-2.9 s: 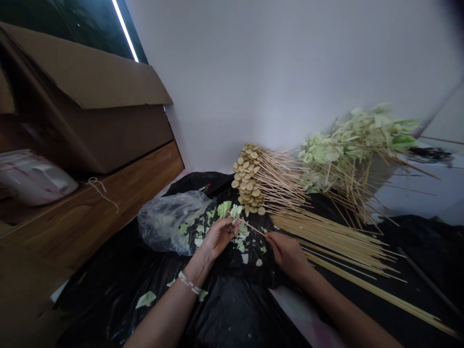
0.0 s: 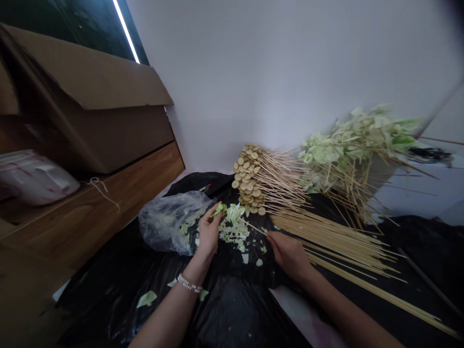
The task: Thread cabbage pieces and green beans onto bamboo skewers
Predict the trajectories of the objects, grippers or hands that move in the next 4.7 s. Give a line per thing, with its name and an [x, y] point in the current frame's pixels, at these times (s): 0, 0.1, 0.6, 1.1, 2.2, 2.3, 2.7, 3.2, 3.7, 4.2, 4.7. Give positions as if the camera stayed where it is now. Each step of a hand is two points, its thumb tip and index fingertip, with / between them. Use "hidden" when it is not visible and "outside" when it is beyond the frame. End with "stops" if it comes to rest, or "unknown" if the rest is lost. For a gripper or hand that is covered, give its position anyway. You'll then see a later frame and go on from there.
green cabbage leaf piece: [220, 209] [220, 209] [222, 211] [231, 215] [226, 214] [226, 213] [225, 218] [225, 212] stops
left hand: [223, 211]/[220, 203] [224, 211]/[221, 203] [220, 216]/[223, 203] [225, 220]/[231, 205] [230, 213]/[223, 200] [232, 215]/[223, 199] [227, 213]/[222, 201] [233, 215]/[226, 201] [234, 215]/[229, 203] [238, 222]/[231, 204] [236, 222]/[227, 201]

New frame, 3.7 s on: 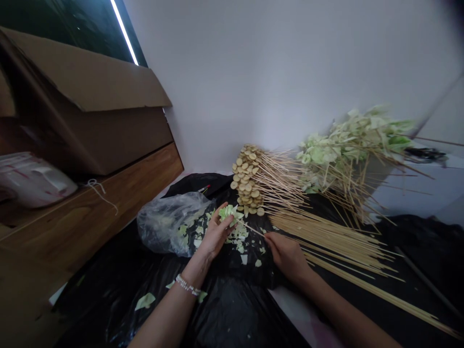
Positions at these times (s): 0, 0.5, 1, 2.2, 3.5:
left hand: [233, 216]/[228, 204] [237, 222]/[230, 205] [235, 222]/[226, 202] [236, 223]/[231, 205] [225, 216]/[219, 207]
right hand: [268, 240]/[263, 242] [268, 242]/[264, 247] [266, 241]/[263, 250] [264, 243]/[261, 252] [267, 242]/[263, 246]

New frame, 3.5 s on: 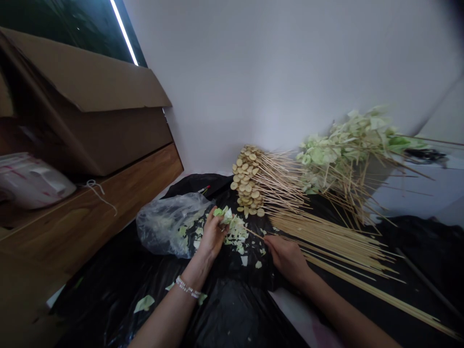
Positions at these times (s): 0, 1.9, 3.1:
bamboo skewer with cabbage: [254, 233] [414, 143] hidden
left hand: [225, 218]/[219, 207] [225, 216]/[228, 210] [227, 216]/[227, 213]
right hand: [268, 243]/[263, 247] [398, 144]/[398, 152] [287, 239]/[281, 237]

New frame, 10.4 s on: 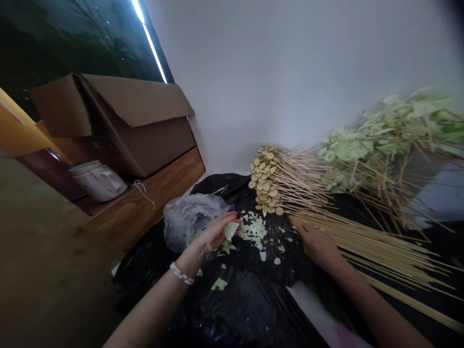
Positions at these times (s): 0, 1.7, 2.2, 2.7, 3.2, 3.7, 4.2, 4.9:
clear plastic bag: [192, 219] [178, 219] [178, 222] [178, 220] [180, 219] stops
thick white cabbage chunk: [231, 230] [251, 240] stops
left hand: [237, 215]/[239, 213] [192, 236]/[198, 228] [192, 242]/[199, 236] [188, 231]/[197, 226] [195, 225]/[202, 223] [213, 224]/[207, 216] [217, 225]/[213, 221] [204, 219]/[210, 213]

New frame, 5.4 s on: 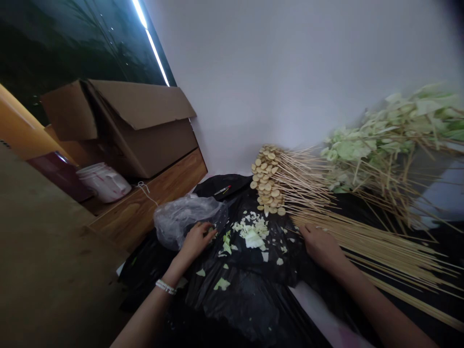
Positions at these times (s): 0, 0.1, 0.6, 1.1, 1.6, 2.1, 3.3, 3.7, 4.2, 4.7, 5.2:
thick white cabbage chunk: [253, 241] [253, 241] [253, 241] [253, 241] [253, 241] [256, 230] [266, 233] [267, 239] [262, 230] [264, 238] [259, 241]
left hand: [215, 230]/[213, 226] [217, 235]/[214, 229] [215, 233]/[211, 237] [217, 219]/[215, 228] [258, 224]/[258, 217] [259, 241]/[259, 225] [259, 227]/[263, 234] [266, 237]/[265, 245] [265, 232]/[264, 242] [265, 235]/[259, 242] [265, 235]/[259, 248]
right hand: [309, 238]/[301, 235] [309, 238]/[301, 235] [308, 237]/[302, 235] [309, 238]/[302, 235] [309, 237]/[300, 234] [309, 236]/[301, 233] [267, 233]/[268, 232] [268, 235]/[271, 241] [265, 238]/[265, 234] [263, 244]/[264, 243] [261, 248]/[260, 251]

